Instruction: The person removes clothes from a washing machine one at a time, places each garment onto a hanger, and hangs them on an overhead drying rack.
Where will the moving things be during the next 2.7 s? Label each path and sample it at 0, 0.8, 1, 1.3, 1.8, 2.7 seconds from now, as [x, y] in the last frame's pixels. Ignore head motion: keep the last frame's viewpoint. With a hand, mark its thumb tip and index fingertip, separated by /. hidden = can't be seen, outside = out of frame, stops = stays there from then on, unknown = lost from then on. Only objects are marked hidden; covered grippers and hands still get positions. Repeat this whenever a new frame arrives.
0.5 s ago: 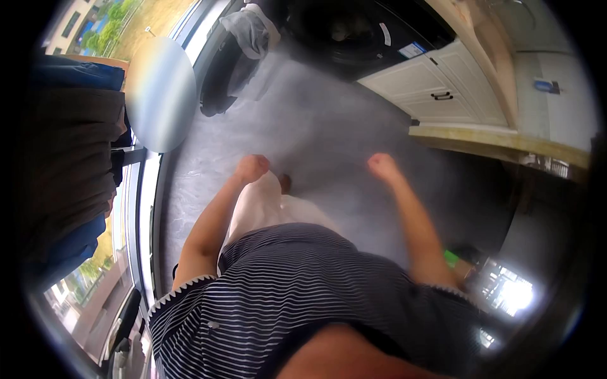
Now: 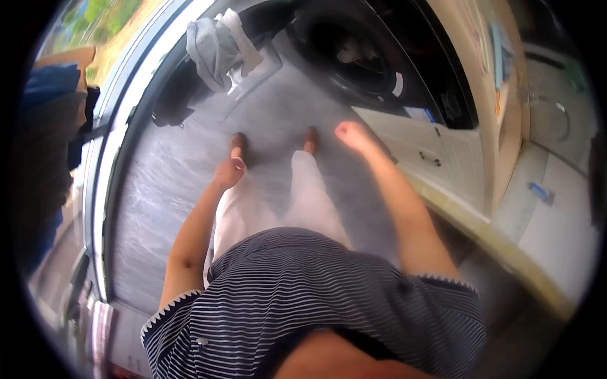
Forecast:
small white garment: [348, 51] [348, 51] [348, 57] [341, 80] [329, 190] [312, 219]
left hand: [241, 172]/[242, 168] [300, 189]/[300, 187] [302, 187]/[302, 186] [296, 191]/[296, 189] [312, 165]/[307, 151] [302, 212]/[297, 200]
right hand: [337, 132]/[340, 130] [350, 71]/[346, 68] [348, 69]/[348, 67] [340, 102]/[342, 102] [356, 196]/[350, 195] [505, 48]/[500, 43]

